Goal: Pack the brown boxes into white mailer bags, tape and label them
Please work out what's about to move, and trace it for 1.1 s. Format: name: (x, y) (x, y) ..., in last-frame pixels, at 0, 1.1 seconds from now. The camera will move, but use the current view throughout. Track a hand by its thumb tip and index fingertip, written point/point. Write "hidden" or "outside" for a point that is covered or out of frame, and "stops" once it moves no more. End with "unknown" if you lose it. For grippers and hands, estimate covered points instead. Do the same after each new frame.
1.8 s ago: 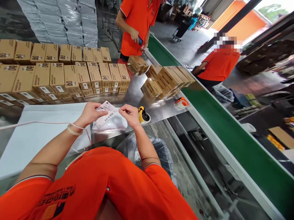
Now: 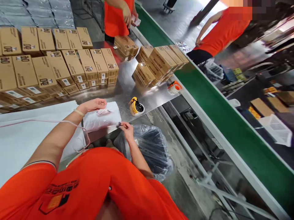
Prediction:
white shipping label: (104, 112) (108, 116)
left hand: (108, 110)/(104, 107) (110, 109)/(112, 107)
right hand: (119, 127)/(120, 125) (108, 122)/(109, 124)

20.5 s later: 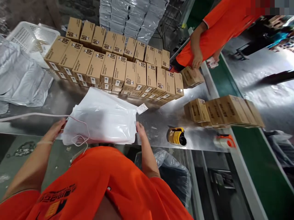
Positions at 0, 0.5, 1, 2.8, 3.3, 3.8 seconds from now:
left hand: (71, 118)/(68, 123) (77, 109)/(74, 110) (78, 106)/(78, 107) unknown

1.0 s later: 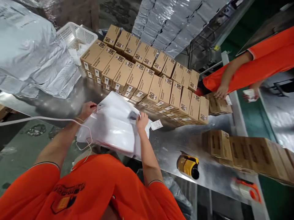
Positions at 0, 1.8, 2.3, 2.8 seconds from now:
right hand: (137, 115)/(135, 114) outside unknown

